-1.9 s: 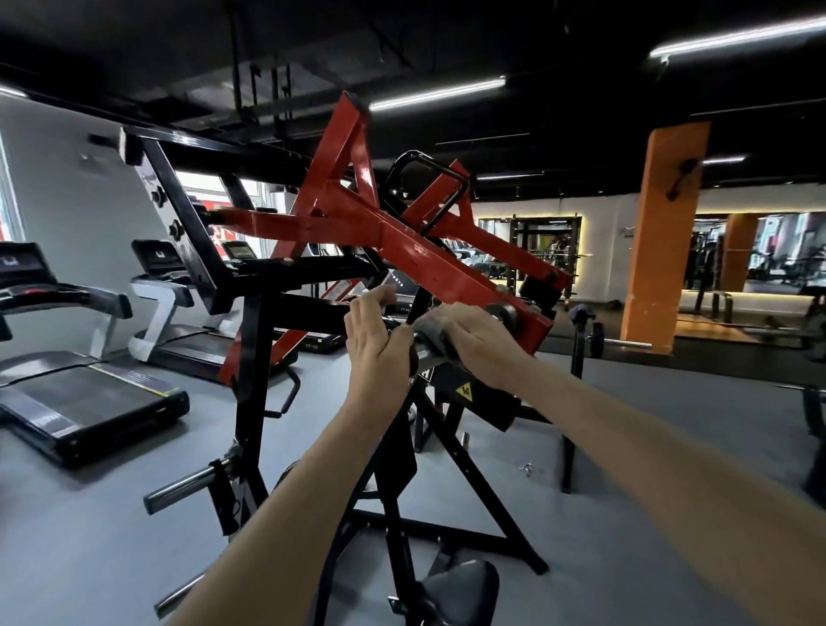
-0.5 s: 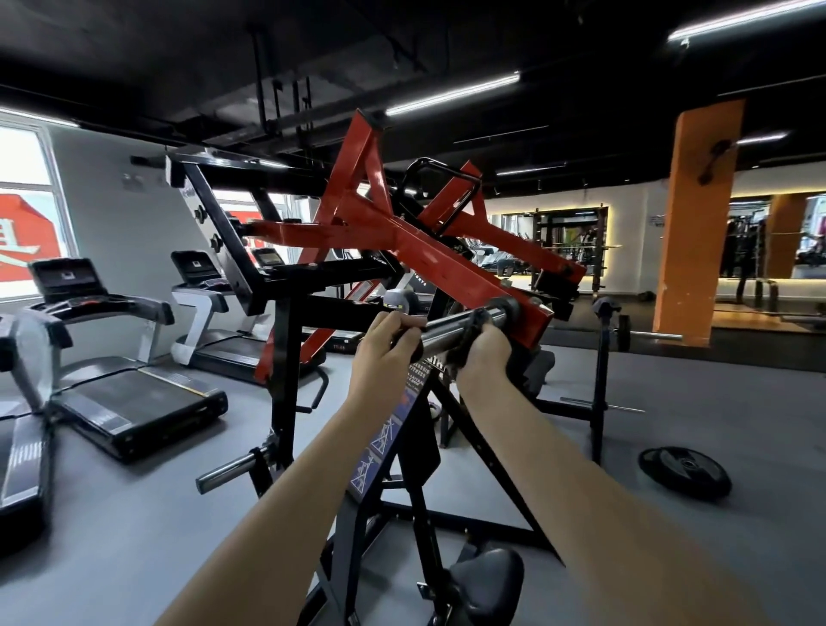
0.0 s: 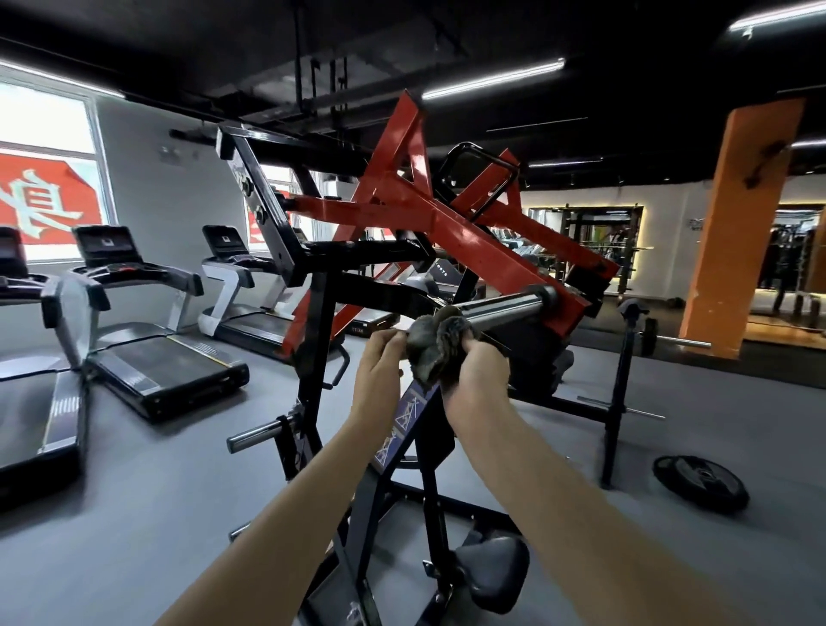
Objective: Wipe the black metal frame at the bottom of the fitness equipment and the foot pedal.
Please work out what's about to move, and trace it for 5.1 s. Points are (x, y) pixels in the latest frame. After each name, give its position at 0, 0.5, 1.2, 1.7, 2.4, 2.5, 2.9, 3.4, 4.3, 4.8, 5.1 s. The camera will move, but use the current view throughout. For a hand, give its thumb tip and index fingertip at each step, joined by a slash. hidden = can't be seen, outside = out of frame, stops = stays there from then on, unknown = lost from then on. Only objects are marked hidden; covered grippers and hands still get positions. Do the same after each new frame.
gray cleaning cloth: (439, 343) (389, 337) (448, 249) (503, 272) (486, 264) (467, 253) (455, 241) (444, 225) (513, 254) (514, 249) (508, 273)
left hand: (403, 336)/(414, 341) (380, 346)/(381, 332) (421, 282)/(430, 268) (417, 261)/(423, 252) (421, 278)/(423, 271) (420, 279)/(422, 274) (428, 280)/(436, 271) (409, 258)/(420, 244) (459, 268)/(474, 234) stops
right hand: (455, 337)/(439, 335) (401, 329)/(396, 319) (455, 266)/(455, 254) (474, 289)/(496, 269) (460, 281)/(484, 265) (445, 270)/(464, 251) (441, 268)/(450, 244) (436, 262)/(437, 232) (479, 281)/(514, 260) (477, 281)/(514, 251) (472, 309)/(504, 283)

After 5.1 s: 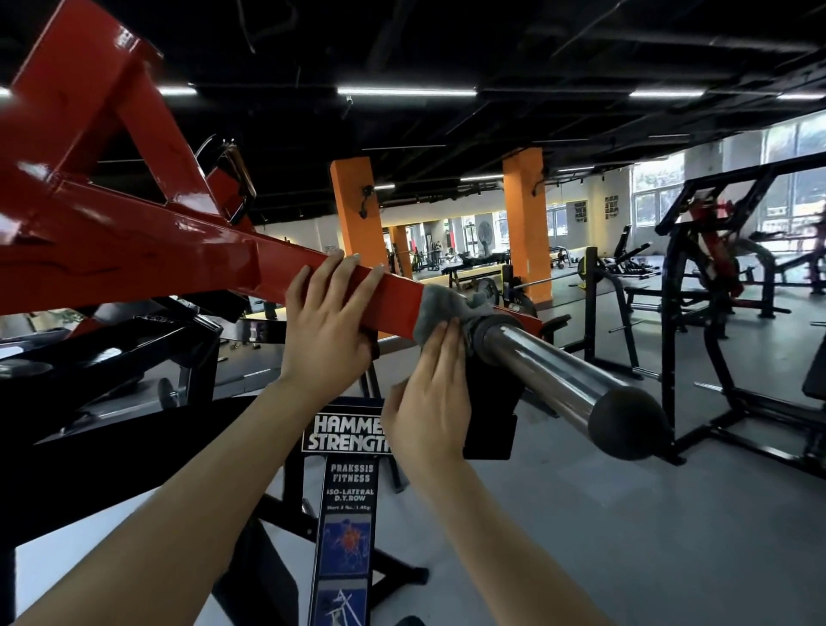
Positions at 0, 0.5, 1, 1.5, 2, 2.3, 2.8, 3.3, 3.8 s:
gray cleaning cloth: (447, 312) (401, 300) (308, 272) (154, 249) (198, 251) outside (36, 251) (49, 260) outside
left hand: (360, 329)/(371, 267) (318, 327)/(325, 276) (249, 339)/(265, 319) outside outside outside outside outside outside
right hand: (401, 386)/(448, 329) (375, 360)/(402, 307) (282, 339)/(291, 280) (142, 314)/(129, 257) (199, 302)/(172, 246) (68, 314)/outside (70, 327)/outside (90, 332)/outside outside

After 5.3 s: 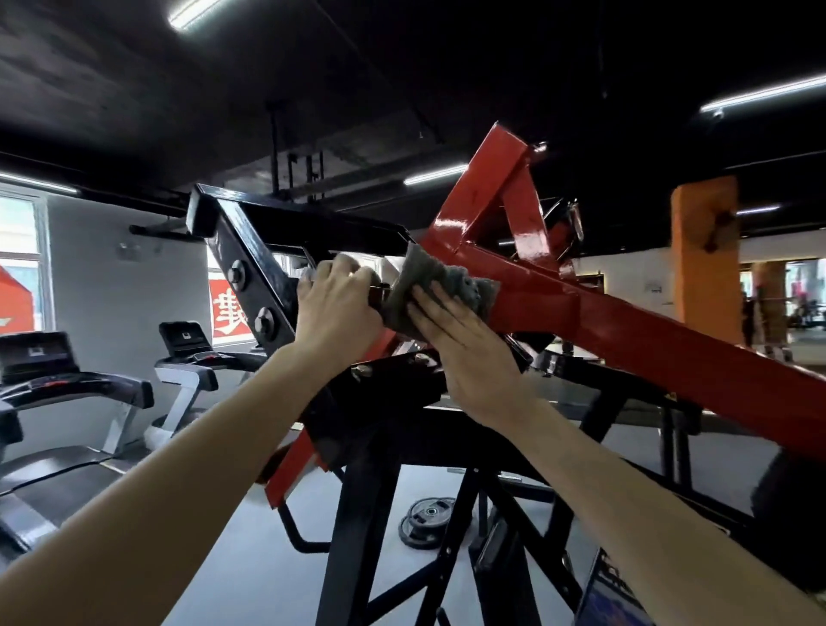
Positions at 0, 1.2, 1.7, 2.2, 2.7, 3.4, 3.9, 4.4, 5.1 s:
gray cleaning cloth: (439, 292) (545, 257) (536, 231) (526, 207) (530, 229) (494, 146) (431, 248) (443, 227) (430, 229)
left hand: (361, 308)/(369, 283) (516, 277)/(493, 304) (509, 277)/(496, 299) (505, 287)/(491, 298) (452, 259)/(430, 267) (423, 267)/(420, 272) (415, 285)/(424, 284) (383, 287)/(379, 287) (388, 295)/(395, 284)
right hand: (447, 339)/(419, 297) (555, 273)/(545, 256) (558, 261)/(533, 235) (531, 242)/(513, 207) (543, 257)/(522, 223) (503, 155)/(498, 139) (429, 257)/(416, 249) (448, 239)/(441, 236) (440, 247)/(431, 245)

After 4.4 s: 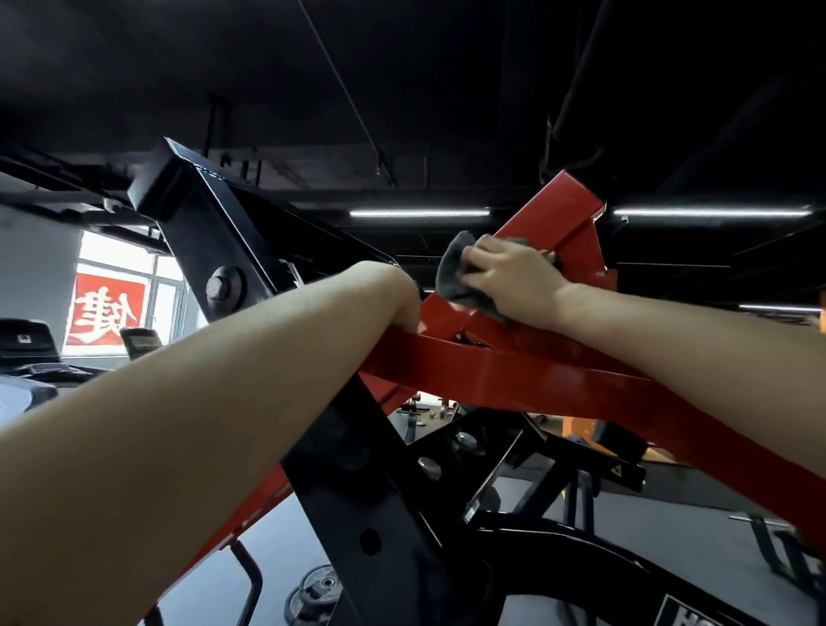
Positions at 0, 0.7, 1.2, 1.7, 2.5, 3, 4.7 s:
gray cleaning cloth: (475, 274) (458, 273) (499, 242) (476, 247) (553, 332) (537, 333) (678, 374)
left hand: (401, 335)/(391, 335) (402, 346)/(402, 331) (446, 313)/(433, 307) (466, 292)/(461, 295) (489, 290)/(501, 298) (464, 292)/(486, 304) (593, 399)/(541, 395)
right hand: (481, 288)/(470, 283) (469, 296)/(454, 292) (515, 259)/(493, 234) (475, 293)/(468, 252) (606, 346)/(556, 354) (584, 351)/(550, 363) (714, 437)/(688, 385)

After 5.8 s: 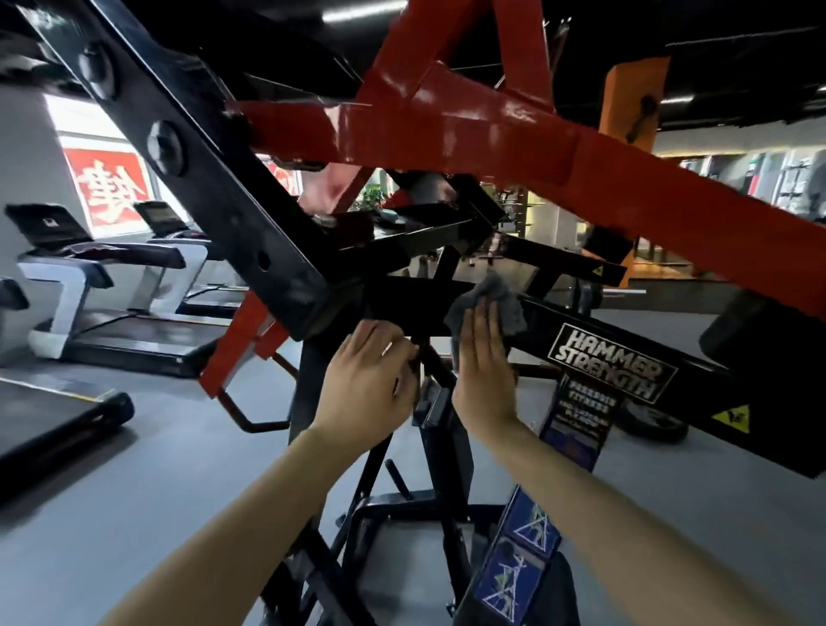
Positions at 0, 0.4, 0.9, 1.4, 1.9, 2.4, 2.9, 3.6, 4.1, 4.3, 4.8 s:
gray cleaning cloth: (485, 312) (433, 301) (430, 282) (539, 308) (726, 439) (680, 416) (740, 544) (738, 574) (712, 572) (825, 488) (772, 364)
left hand: (396, 367)/(403, 360) (395, 365)/(405, 351) (422, 333)/(426, 319) (529, 342)/(526, 316) (631, 358)/(631, 333) (657, 360)/(648, 342) (668, 364)/(652, 346) (760, 552)/(749, 508) (706, 520)/(737, 503) (688, 429)/(719, 399) (664, 365)/(652, 341)
right hand: (467, 365)/(478, 310) (432, 360)/(420, 310) (414, 333)/(383, 317) (529, 368)/(526, 325) (736, 471)/(748, 429) (672, 450)/(691, 409) (784, 524)/(774, 495) (801, 551)/(790, 512) (731, 542)/(719, 524) outside (696, 370)/(736, 336)

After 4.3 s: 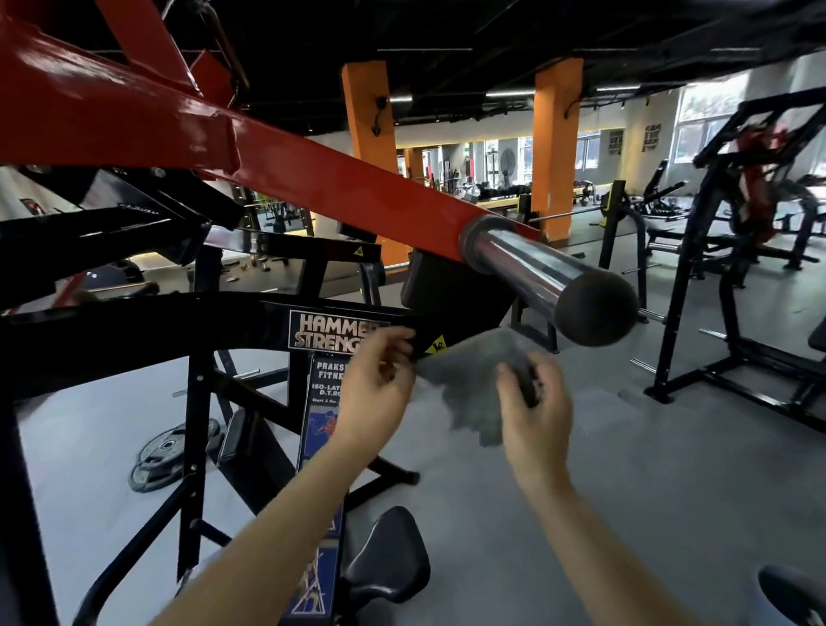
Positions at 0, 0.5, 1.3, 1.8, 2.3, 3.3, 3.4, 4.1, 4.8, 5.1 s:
gray cleaning cloth: (480, 378) (443, 298) (421, 333) (348, 402) (336, 356) (302, 566) (301, 572) outside outside outside
left hand: (403, 369)/(414, 337) (383, 321)/(375, 303) (331, 381)/(342, 329) (307, 465)/(305, 448) (307, 489)/(303, 487) (265, 625)/(286, 600) outside/(280, 608) outside outside outside
right hand: (498, 365)/(505, 355) (402, 318)/(418, 283) (412, 373)/(411, 332) (351, 445)/(328, 413) (335, 401)/(309, 370) (318, 611)/(274, 585) (322, 599)/(277, 581) outside outside outside

